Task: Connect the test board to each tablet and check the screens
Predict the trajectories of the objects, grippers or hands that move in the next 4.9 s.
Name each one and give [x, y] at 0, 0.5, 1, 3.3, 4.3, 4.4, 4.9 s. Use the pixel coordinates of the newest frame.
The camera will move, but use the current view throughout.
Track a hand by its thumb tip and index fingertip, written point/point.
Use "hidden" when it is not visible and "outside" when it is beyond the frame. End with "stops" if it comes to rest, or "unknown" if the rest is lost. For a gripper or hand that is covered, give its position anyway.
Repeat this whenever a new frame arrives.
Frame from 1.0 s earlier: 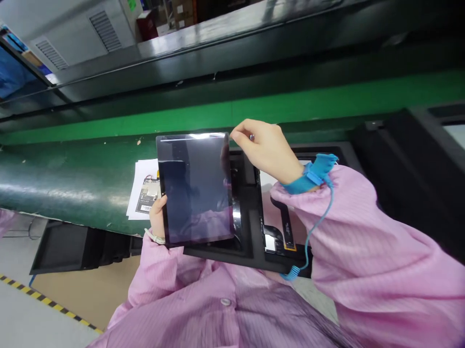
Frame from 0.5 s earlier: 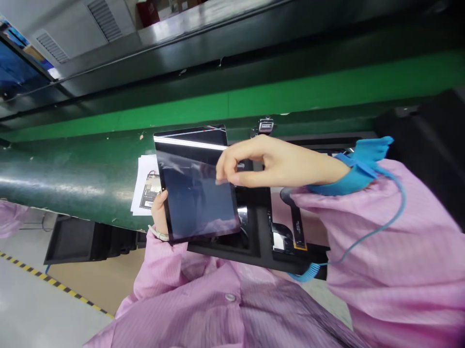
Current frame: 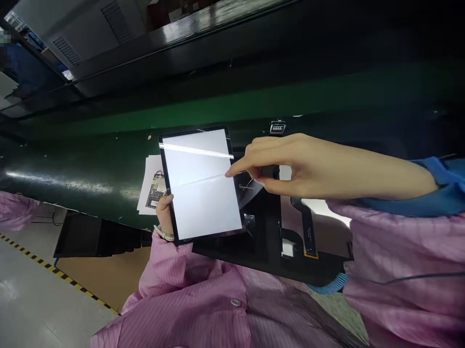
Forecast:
tablet screen panel: [202, 184] [201, 183] [203, 181] hidden [173, 191] [171, 189] [187, 190]
clear protective film: [214, 203] [241, 204] [235, 200] [201, 180] [172, 191] [171, 189] [187, 190]
left hand: [174, 194]/[176, 192] [164, 183]/[177, 175] [166, 184]/[177, 177] unknown
right hand: [254, 178]/[230, 181] [261, 163]/[268, 168] [259, 151]/[264, 153] [221, 211]/[217, 187] [232, 173]/[226, 161] [225, 187]/[220, 177] [184, 158]/[190, 128]

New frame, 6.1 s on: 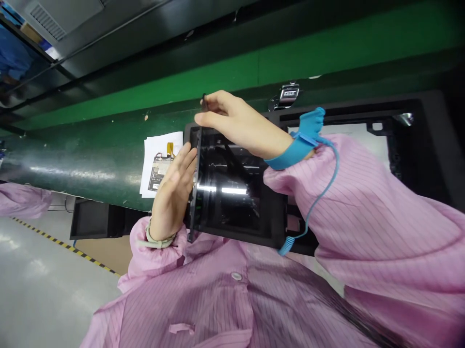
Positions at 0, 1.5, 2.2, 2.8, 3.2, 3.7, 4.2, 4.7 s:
tablet screen panel: [196, 174] [224, 178] [220, 178] [220, 178] [222, 178] [225, 162] [192, 56] [160, 75]
orange test board ribbon cable: [170, 149] [173, 159] [171, 148] [169, 139] stops
left hand: [179, 168]/[183, 152] [178, 165]/[182, 169] [182, 165]/[183, 172] [165, 167]/[156, 148] [197, 187]/[194, 162] [199, 165]/[193, 154] [185, 64]/[182, 65] [199, 110]/[195, 103]
right hand: [194, 119]/[195, 112] [248, 145]/[248, 128] [189, 170]/[189, 173] [222, 133]/[221, 139] [224, 143]/[225, 136] [235, 121]/[234, 115] [281, 128]/[272, 120] [248, 163]/[242, 159]

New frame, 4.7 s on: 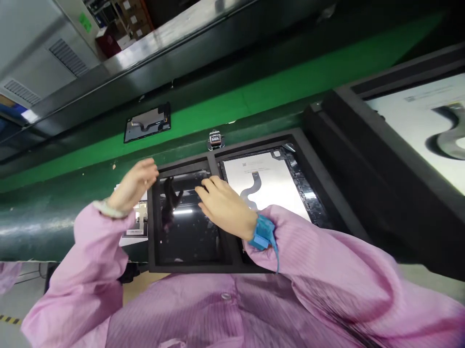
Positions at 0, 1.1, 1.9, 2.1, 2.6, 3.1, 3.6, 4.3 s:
tablet screen panel: [187, 218] [223, 222] [186, 209] stops
orange test board ribbon cable: [138, 188] [138, 188] [138, 175] [138, 178] [138, 186] [145, 194] [157, 203] [158, 207]
left hand: [153, 167]/[151, 159] [174, 220]/[181, 193] [141, 180]/[131, 169] [138, 180]/[135, 174] [138, 185]/[140, 183] [149, 192]/[153, 196] [161, 203]/[162, 205] [162, 206]/[164, 210]
right hand: [203, 200]/[199, 196] [221, 200]/[219, 182] [189, 208]/[191, 188] [181, 219]/[180, 188] [183, 219]/[181, 191] [175, 212]/[176, 179] [161, 213]/[171, 221] [168, 208]/[173, 214]

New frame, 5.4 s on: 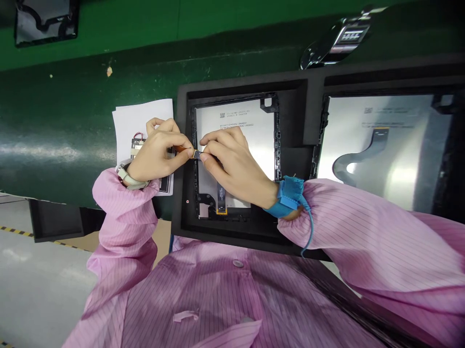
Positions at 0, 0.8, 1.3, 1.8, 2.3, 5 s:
tablet screen panel: [235, 159] [235, 159] [235, 159] [235, 159] [235, 159] [206, 158]
orange test board ribbon cable: [183, 150] [183, 150] [161, 147] stops
left hand: [192, 151]/[189, 159] [196, 154]/[188, 156] [159, 187]/[163, 172] [159, 190]/[165, 171] [200, 219]/[199, 194] [169, 181]/[174, 173]
right hand: [202, 154]/[202, 164] [199, 158]/[199, 166] [266, 182]/[268, 155] [260, 200]/[266, 169] [276, 200]/[287, 157] [270, 155]/[268, 95]

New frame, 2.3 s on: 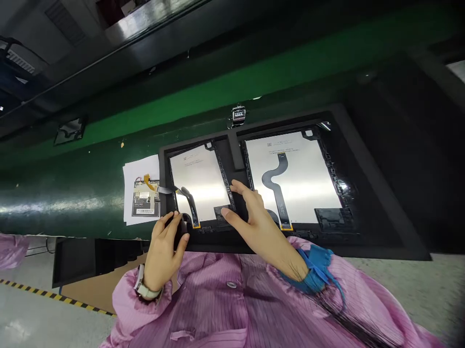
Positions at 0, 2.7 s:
tablet screen panel: [201, 187] [182, 188]
left hand: [184, 234]/[183, 215] [157, 204]/[161, 200]
right hand: [223, 209]/[229, 182] [203, 181]/[199, 153]

